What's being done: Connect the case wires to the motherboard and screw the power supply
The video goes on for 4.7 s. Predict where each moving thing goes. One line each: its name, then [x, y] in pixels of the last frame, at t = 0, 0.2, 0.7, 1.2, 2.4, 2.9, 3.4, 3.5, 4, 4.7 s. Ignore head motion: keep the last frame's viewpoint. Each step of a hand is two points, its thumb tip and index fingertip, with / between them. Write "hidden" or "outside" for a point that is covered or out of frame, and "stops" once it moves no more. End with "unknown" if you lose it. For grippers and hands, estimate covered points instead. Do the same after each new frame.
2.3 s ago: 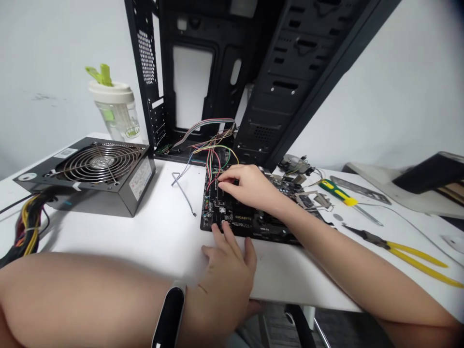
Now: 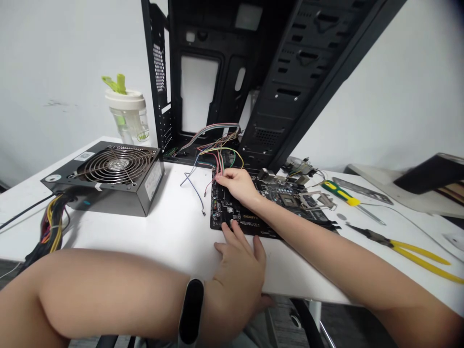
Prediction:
bundle of multicolored case wires: [218, 158] [217, 157] [214, 158] [214, 155] [215, 156] [214, 156] [211, 156] [212, 157] [211, 156] [208, 152]
right hand: [214, 177]/[221, 186] [211, 180]/[218, 188] [228, 174]/[225, 180] [215, 175]/[215, 181] [217, 173]/[215, 179] [217, 173]/[217, 179] [218, 169]/[218, 175] [217, 170]/[217, 175] [221, 173]/[217, 173] [214, 174]/[212, 178]

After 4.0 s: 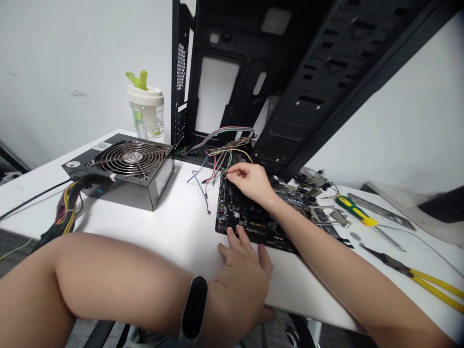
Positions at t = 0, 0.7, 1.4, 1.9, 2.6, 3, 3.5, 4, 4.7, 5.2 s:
right hand: [231, 175]/[227, 175] [223, 176]/[220, 180] [224, 172]/[221, 177] [237, 175]/[227, 166] [225, 169]/[229, 173] [226, 164]/[227, 170] [221, 173]/[220, 174] [221, 171]/[220, 176] stops

